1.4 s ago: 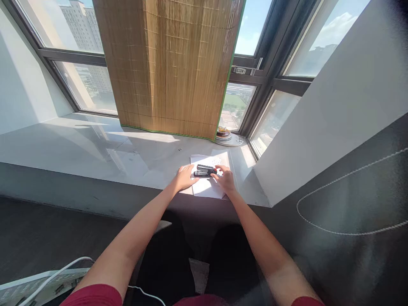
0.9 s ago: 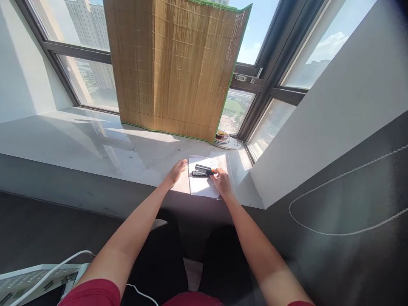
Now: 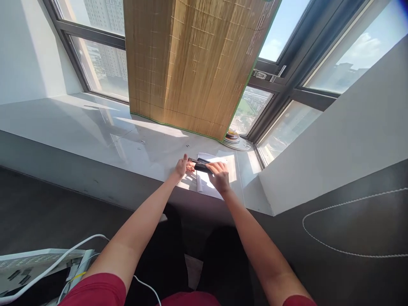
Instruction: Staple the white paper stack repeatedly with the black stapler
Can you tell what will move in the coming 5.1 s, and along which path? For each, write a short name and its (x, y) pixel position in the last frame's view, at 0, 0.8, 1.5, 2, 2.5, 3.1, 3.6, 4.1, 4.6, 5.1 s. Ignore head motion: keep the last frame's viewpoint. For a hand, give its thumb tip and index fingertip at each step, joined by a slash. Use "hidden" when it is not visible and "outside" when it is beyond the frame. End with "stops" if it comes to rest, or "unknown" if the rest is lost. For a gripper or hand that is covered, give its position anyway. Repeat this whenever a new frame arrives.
black stapler: (203, 166) (201, 166) (207, 171) (212, 173) (212, 172) (212, 172) (212, 172) (212, 172) (212, 171) (224, 153)
left hand: (188, 151)/(194, 164) (190, 155)/(193, 162) (201, 166)/(200, 161) (199, 164)/(194, 166) (199, 167)/(191, 169) (192, 153)/(190, 160) (186, 148)/(190, 149) (193, 159)/(194, 161) (192, 159)/(193, 163) (191, 158)/(195, 157)
right hand: (209, 168)/(205, 168) (207, 170)/(202, 173) (197, 168)/(196, 167) (217, 160)/(214, 158) (236, 159)/(234, 160) (235, 173)/(234, 174) (235, 172)/(234, 173) (235, 171)/(233, 173) (211, 173)/(209, 161) (227, 154)/(224, 146)

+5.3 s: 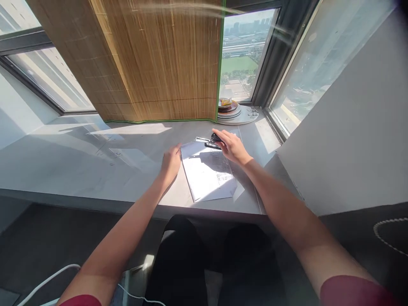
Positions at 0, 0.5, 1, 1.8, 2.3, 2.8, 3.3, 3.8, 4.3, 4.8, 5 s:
black stapler: (214, 142) (218, 142) (221, 141) (225, 137) (225, 138) (222, 141) (221, 142) (222, 141) stops
left hand: (180, 147)/(184, 141) (206, 131)/(209, 132) (211, 138)/(214, 138) (203, 144)/(208, 140) (208, 139)/(211, 137) (208, 142)/(212, 140) stops
right hand: (217, 141)/(211, 130) (220, 140)/(215, 135) (221, 141)/(217, 135) (226, 137)/(221, 131) (225, 138)/(220, 133) (222, 141)/(216, 135) (221, 141)/(216, 135) (221, 140)/(216, 134) (223, 139)/(218, 133) stops

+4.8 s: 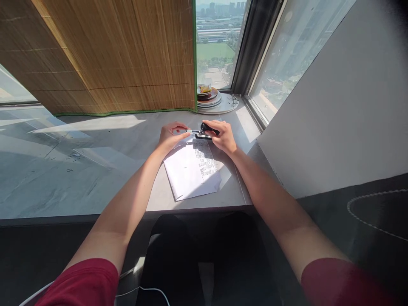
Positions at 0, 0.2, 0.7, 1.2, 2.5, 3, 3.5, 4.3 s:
black stapler: (205, 132) (205, 132) (204, 134) (204, 134) (209, 131) (200, 138) (216, 128) (214, 140)
white paper stack: (192, 167) (192, 167) (192, 167) (192, 167) (192, 167) (192, 167) (195, 165) (191, 159)
left hand: (192, 133)/(189, 130) (191, 133)/(190, 131) (193, 136)/(193, 134) (193, 136)/(193, 133) (191, 130)/(189, 127) (198, 139)/(194, 128) (184, 131)/(183, 135) (177, 128)/(178, 129)
right hand: (206, 131)/(200, 123) (206, 131)/(199, 125) (204, 133)/(197, 126) (203, 134)/(196, 128) (209, 129)/(203, 122) (196, 137)/(188, 132) (213, 127)/(209, 122) (212, 133)/(208, 135)

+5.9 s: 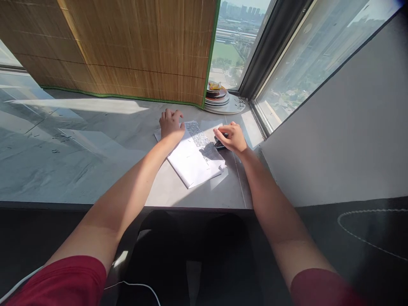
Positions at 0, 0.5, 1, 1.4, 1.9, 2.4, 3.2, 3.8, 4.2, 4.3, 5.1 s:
black stapler: (223, 142) (219, 140) (216, 140) (214, 139) (214, 139) (213, 140) (224, 141) (222, 140) stops
left hand: (182, 125)/(186, 120) (204, 146)/(211, 143) (202, 147)/(207, 148) (202, 148)/(208, 148) (202, 148)/(208, 148) (201, 146)/(208, 147) (200, 141)/(206, 144) (202, 142)/(207, 142) (205, 148)/(208, 145) (205, 150)/(207, 149) (205, 148)/(205, 153)
right hand: (214, 128)/(225, 139) (209, 129)/(220, 141) (206, 129)/(215, 140) (206, 131)/(217, 139) (206, 133)/(214, 141) (206, 135)/(212, 142) (205, 141)/(207, 147) (218, 125)/(225, 134) (217, 121)/(221, 134) stops

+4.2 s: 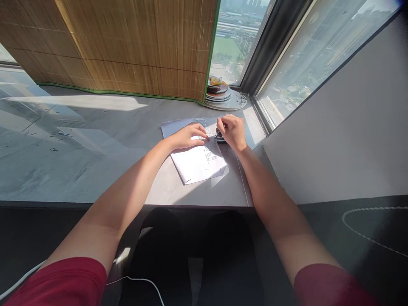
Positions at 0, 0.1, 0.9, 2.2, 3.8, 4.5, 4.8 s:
black stapler: (223, 135) (224, 135) (227, 135) hidden (125, 141) stops
white paper stack: (194, 153) (195, 153) (196, 153) (196, 157) hidden (200, 157) (168, 156)
left hand: (206, 145)/(209, 142) (206, 147)/(208, 146) (206, 146)/(205, 150) (211, 154)/(210, 153) (164, 96)/(161, 117) (127, 88)/(135, 112) (71, 91)/(104, 113)

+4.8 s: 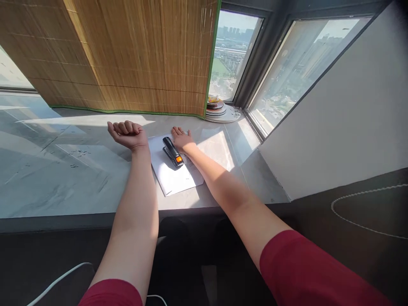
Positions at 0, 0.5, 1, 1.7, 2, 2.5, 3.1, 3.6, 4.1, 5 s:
black stapler: (173, 153) (173, 153) (173, 153) (173, 153) (173, 153) (205, 148) (203, 132) (204, 137) stops
white paper stack: (176, 166) (169, 168) (170, 168) (204, 161) stops
left hand: (100, 115)/(124, 131) (95, 117)/(123, 130) (101, 115)/(128, 129) (194, 133)/(178, 138) (197, 135)/(183, 141) (192, 131)/(181, 138) (191, 126)/(178, 134) (190, 124)/(177, 132) (183, 114)/(182, 128) (184, 115)/(189, 128)
right hand: (171, 138)/(171, 131) (158, 139)/(159, 132) (161, 139)/(161, 130) (204, 136)/(202, 131) (202, 133)/(202, 132) (194, 150)/(199, 147) (203, 131)/(198, 125) (210, 127)/(206, 124) (212, 133)/(207, 126) (208, 129)/(207, 124)

